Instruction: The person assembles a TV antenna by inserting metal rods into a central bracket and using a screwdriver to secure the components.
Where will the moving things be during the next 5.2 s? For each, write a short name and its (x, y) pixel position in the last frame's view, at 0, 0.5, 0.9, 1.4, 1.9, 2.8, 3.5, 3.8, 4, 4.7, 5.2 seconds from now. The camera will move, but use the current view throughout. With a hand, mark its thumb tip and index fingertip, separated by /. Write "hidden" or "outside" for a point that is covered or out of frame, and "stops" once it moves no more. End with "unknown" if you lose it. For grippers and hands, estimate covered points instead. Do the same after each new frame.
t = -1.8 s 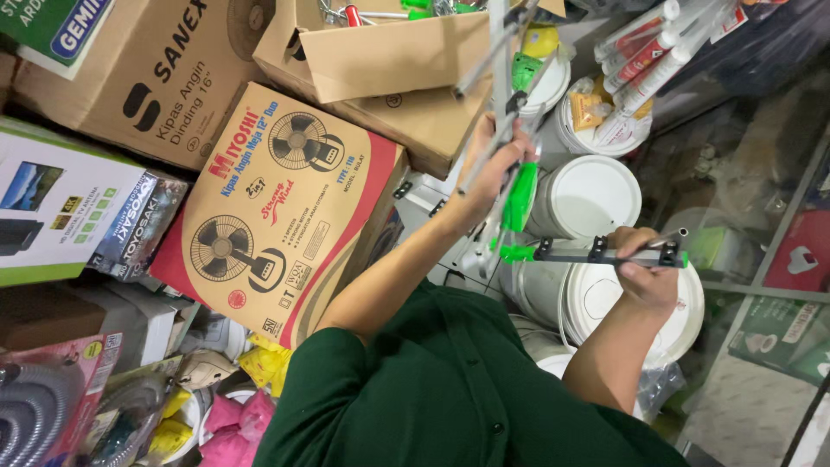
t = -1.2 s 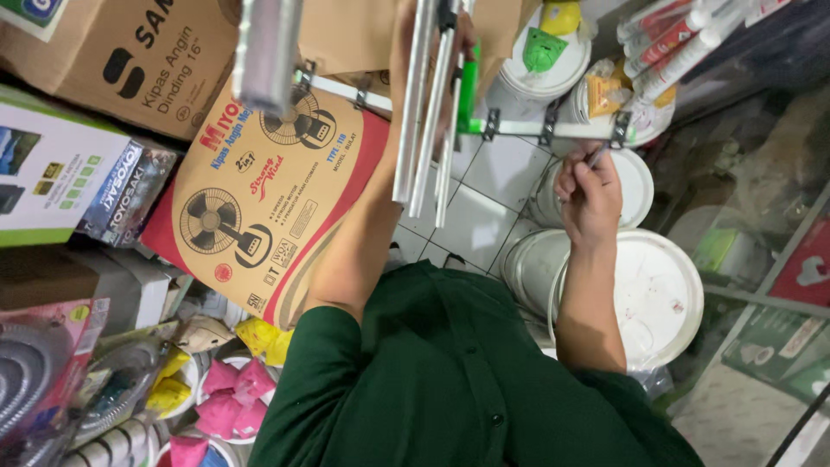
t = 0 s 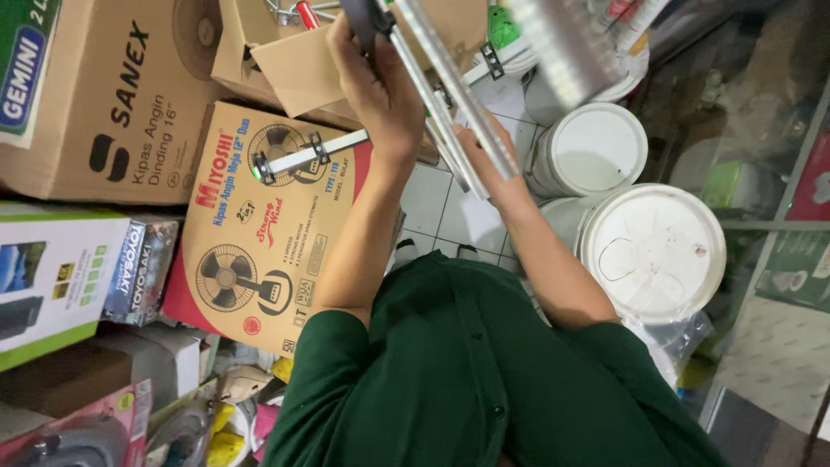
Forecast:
silver TV antenna with green brackets: (434, 78) (398, 76) (388, 66) (455, 67) (459, 51) (470, 46) (466, 51) (466, 50) (465, 53) (455, 44) (450, 31)
short metal rod with black fitting: (473, 165) (459, 147) (452, 139) hidden hidden hidden hidden hidden hidden hidden hidden
left hand: (380, 37)/(362, 13) (414, 62)/(389, 30) (402, 44)/(371, 17) (451, 21)/(449, 11) outside unknown
right hand: (458, 128)/(457, 107) (460, 118)/(444, 111) (447, 112)/(438, 102) (470, 83)/(460, 89) (464, 66)/(467, 76) (473, 69)/(471, 79) (460, 72)/(463, 82) (465, 70)/(462, 83) (462, 66)/(458, 83) (464, 75)/(464, 88) (466, 82)/(466, 84)

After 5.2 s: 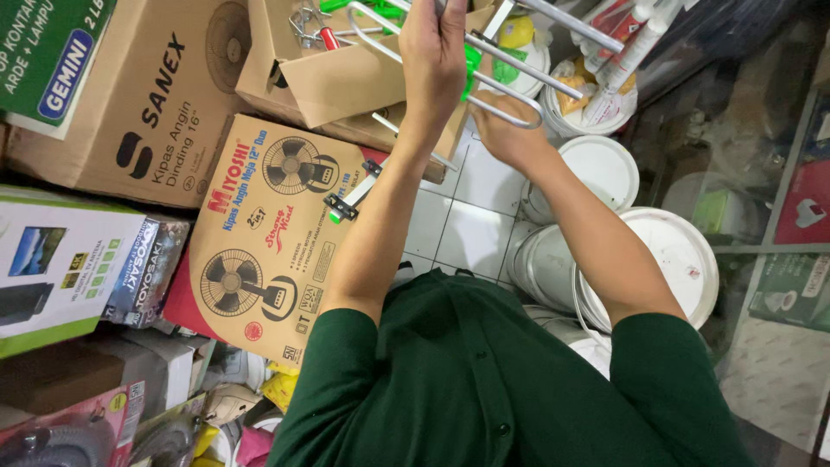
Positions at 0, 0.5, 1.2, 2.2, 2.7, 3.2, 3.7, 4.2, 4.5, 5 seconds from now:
silver TV antenna with green brackets: (464, 62) (459, 66) (452, 75) (416, 98) (395, 104) (394, 94) (406, 94) (409, 92) (424, 93) (433, 93)
short metal rod with black fitting: hidden hidden hidden (489, 108) (468, 74) (430, 59) (446, 60) (461, 62) (471, 65) (481, 63)
left hand: outside/(452, 9) (451, 20)/outside (437, 21)/(428, 18) (387, 49)/(387, 38) (410, 54)/(399, 27) (414, 40)/(414, 26) (425, 43)/(425, 36) (436, 41)/(434, 39) (443, 42)/(444, 35) (445, 51)/(445, 38)
right hand: (474, 109)/(475, 111) (467, 111)/(470, 111) (469, 108)/(473, 113) (488, 119)/(491, 102) (471, 86)/(470, 63) (438, 67)/(425, 39) (457, 71)/(443, 46) (468, 70)/(469, 65) (481, 72)/(478, 68) (493, 78)/(498, 70)

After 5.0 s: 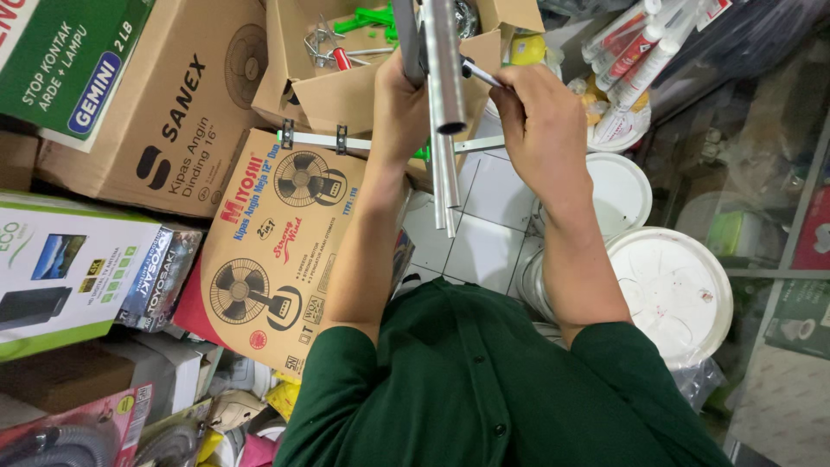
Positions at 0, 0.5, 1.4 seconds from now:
silver TV antenna with green brackets: (438, 104) (442, 103) (451, 123)
right hand: (496, 89)/(501, 82) (493, 88)/(501, 85) (516, 97)/(516, 90)

